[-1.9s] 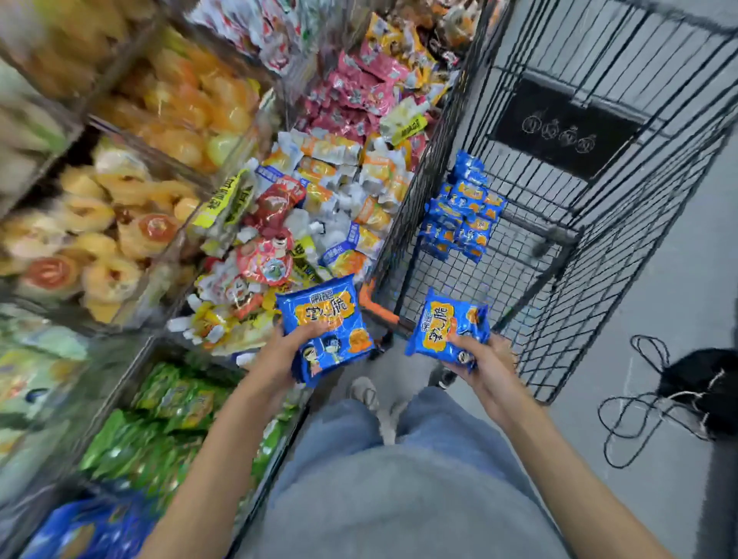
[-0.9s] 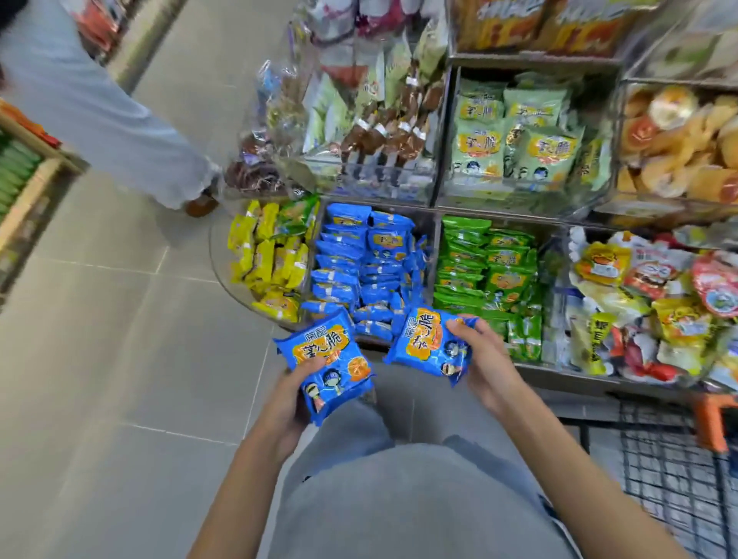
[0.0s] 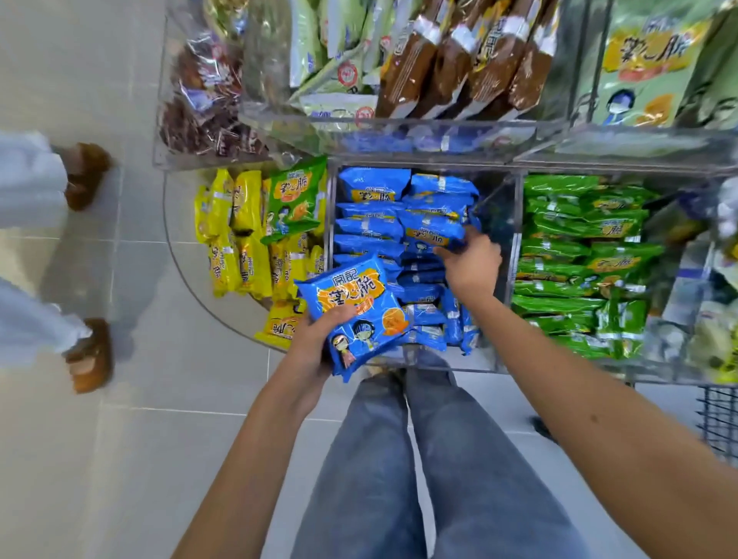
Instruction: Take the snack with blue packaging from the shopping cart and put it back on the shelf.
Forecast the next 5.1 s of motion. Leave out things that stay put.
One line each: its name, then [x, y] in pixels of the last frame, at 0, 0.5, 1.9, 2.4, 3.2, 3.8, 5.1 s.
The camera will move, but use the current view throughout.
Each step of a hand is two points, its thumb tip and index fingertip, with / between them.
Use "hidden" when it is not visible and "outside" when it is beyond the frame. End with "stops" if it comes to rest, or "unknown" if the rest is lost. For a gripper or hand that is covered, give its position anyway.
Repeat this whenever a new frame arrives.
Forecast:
blue snack packet: [355, 312] [389, 296] [428, 260] stops
blue snack packet: hidden hidden [398, 317] [460, 279] [442, 293] [426, 292] [434, 310]
blue snack packet: hidden hidden [353, 287] [345, 310] [377, 289] [381, 291] hidden
left hand: [358, 312]/[360, 297] [387, 286]/[376, 275] [389, 283]/[385, 282] [344, 296]/[331, 285] [400, 299]/[377, 258] [392, 310]/[361, 265] [617, 526]/[612, 498]
right hand: [436, 247]/[453, 242] [388, 315]/[393, 291] [401, 327]/[412, 298] [461, 302]/[471, 279] [441, 317]/[452, 292] [421, 306]/[444, 268] outside

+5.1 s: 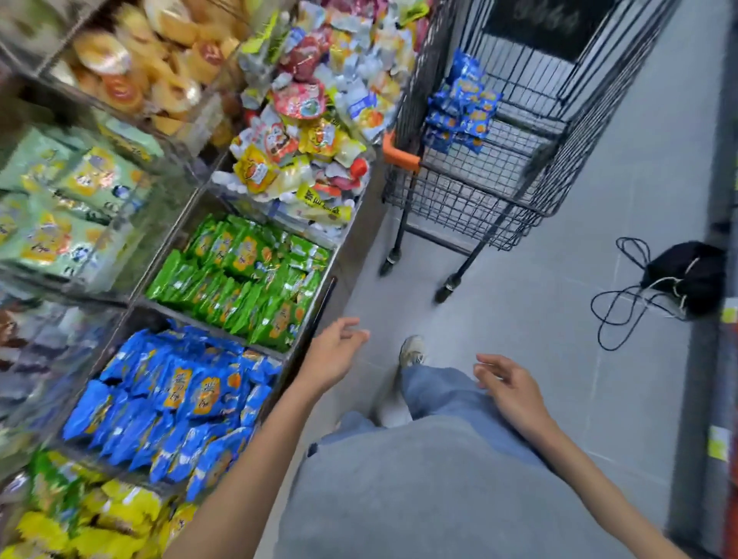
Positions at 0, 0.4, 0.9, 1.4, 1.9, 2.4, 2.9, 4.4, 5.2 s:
blue snack packet: hidden hidden [454, 21] [449, 91] [461, 67] [451, 97] [438, 117] hidden hidden
blue snack packet: hidden hidden [441, 135] [441, 135] [441, 135] [441, 135] [454, 128] [430, 175] [424, 188]
left hand: [365, 334]/[361, 325] [404, 213]/[404, 202] [421, 45]/[415, 26] [431, 75]/[419, 41] [464, 77]/[441, 56] [453, 123]/[439, 123] [431, 134]/[423, 139] [441, 139]/[431, 143] [439, 152]/[422, 157]
right hand: [476, 371]/[472, 360] [476, 224]/[472, 217] [458, 85]/[457, 83] [449, 97]/[468, 118] [458, 109]/[456, 106] [449, 99]/[452, 115] [458, 106]/[473, 102] [457, 125]/[451, 135] [430, 119]/[451, 148]

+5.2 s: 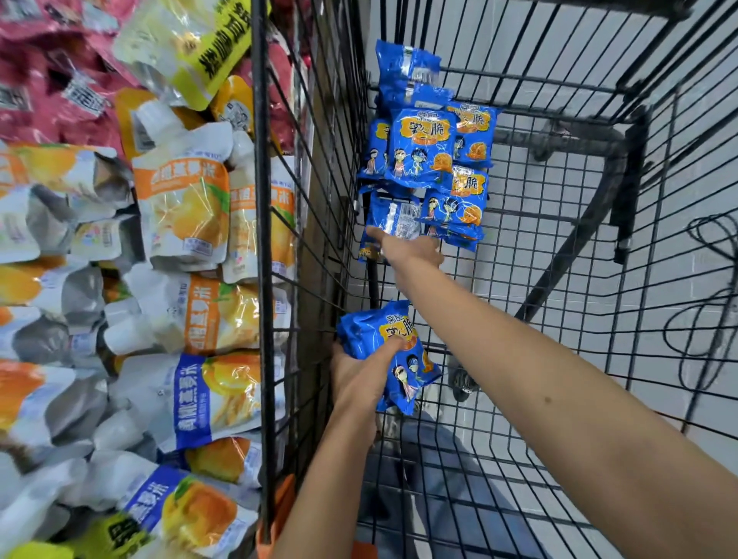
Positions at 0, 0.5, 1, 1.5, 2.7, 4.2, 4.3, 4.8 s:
blue snack packet: [392, 353] [393, 378] [408, 511] outside outside outside outside outside
blue snack packet: [393, 224] [398, 241] [658, 453] hidden outside outside outside outside
left hand: [405, 341]/[372, 332] [419, 369]/[386, 355] outside/[379, 454] unknown
right hand: [365, 223]/[420, 247] [372, 246]/[431, 254] [610, 418]/[586, 407] unknown

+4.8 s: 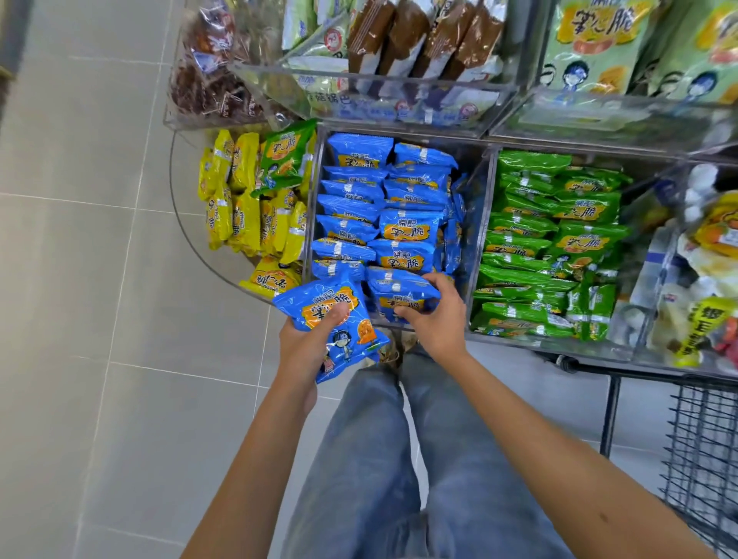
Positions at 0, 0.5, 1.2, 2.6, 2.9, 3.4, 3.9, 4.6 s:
blue snack packet: [331, 324] [337, 304] [404, 232] [489, 177] [487, 160] [460, 161] [466, 172] [463, 182]
blue snack packet: [402, 289] [403, 296] [403, 307] [403, 307] [403, 307] [403, 307] [403, 307] hidden
left hand: [348, 305]/[332, 298] [355, 290]/[338, 282] [398, 171]/[384, 176] [432, 192]/[447, 158] [417, 196]/[433, 158] [442, 160]/[438, 170] [470, 165]/[456, 174] [395, 238]/[399, 235]
right hand: [394, 307]/[416, 282] [383, 309]/[406, 292] [416, 233]/[448, 219] [474, 194]/[500, 201] [470, 177]/[494, 184] [438, 192]/[472, 168] [474, 205]/[476, 203] [506, 288]/[517, 276]

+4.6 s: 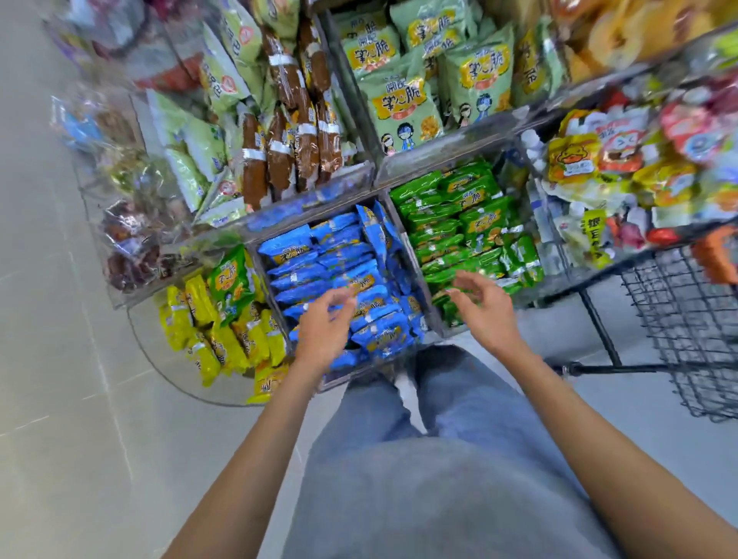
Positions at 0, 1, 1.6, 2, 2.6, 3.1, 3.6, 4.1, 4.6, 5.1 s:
blue snack packet: hidden outside outside outside outside outside [718, 263] hidden hidden hidden
left hand: [351, 300]/[352, 295] [675, 350]/[683, 348] outside outside outside outside [734, 255]/[720, 251] outside outside/[733, 247] outside
right hand: [450, 292]/[453, 277] outside outside outside outside outside outside outside outside outside

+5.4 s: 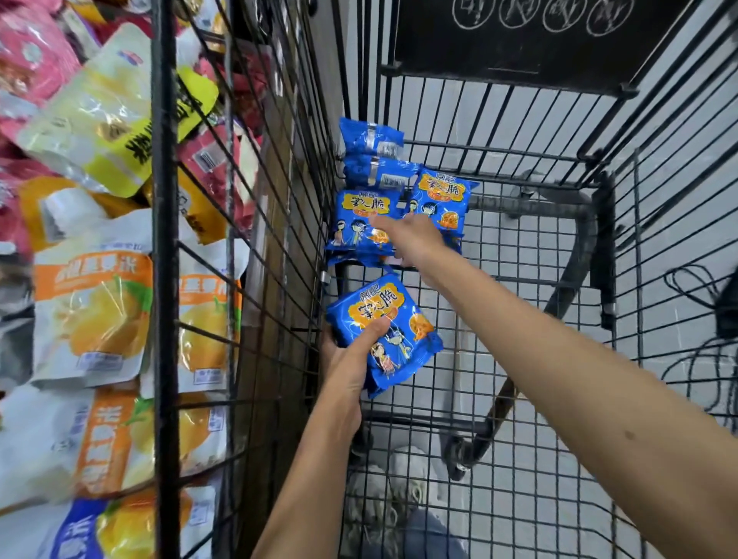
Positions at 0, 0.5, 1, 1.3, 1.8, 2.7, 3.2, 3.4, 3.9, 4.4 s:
blue snack packet: [385, 328] [377, 348] hidden hidden hidden hidden hidden hidden hidden hidden
blue snack packet: [364, 220] [378, 223] [413, 336] [401, 331] [396, 308] outside hidden hidden hidden hidden
blue snack packet: [441, 201] [441, 201] [441, 201] [441, 201] [442, 194] [584, 350] hidden hidden hidden hidden
left hand: [391, 320]/[364, 314] [382, 339]/[361, 336] [382, 314]/[397, 314] [393, 309]/[406, 300] [384, 294]/[399, 294] [421, 422]/[442, 375] unknown
right hand: [370, 213]/[386, 230] [367, 223]/[388, 214] [415, 311]/[402, 312] [401, 309]/[388, 298] [429, 174]/[462, 197] [557, 359]/[565, 340] unknown

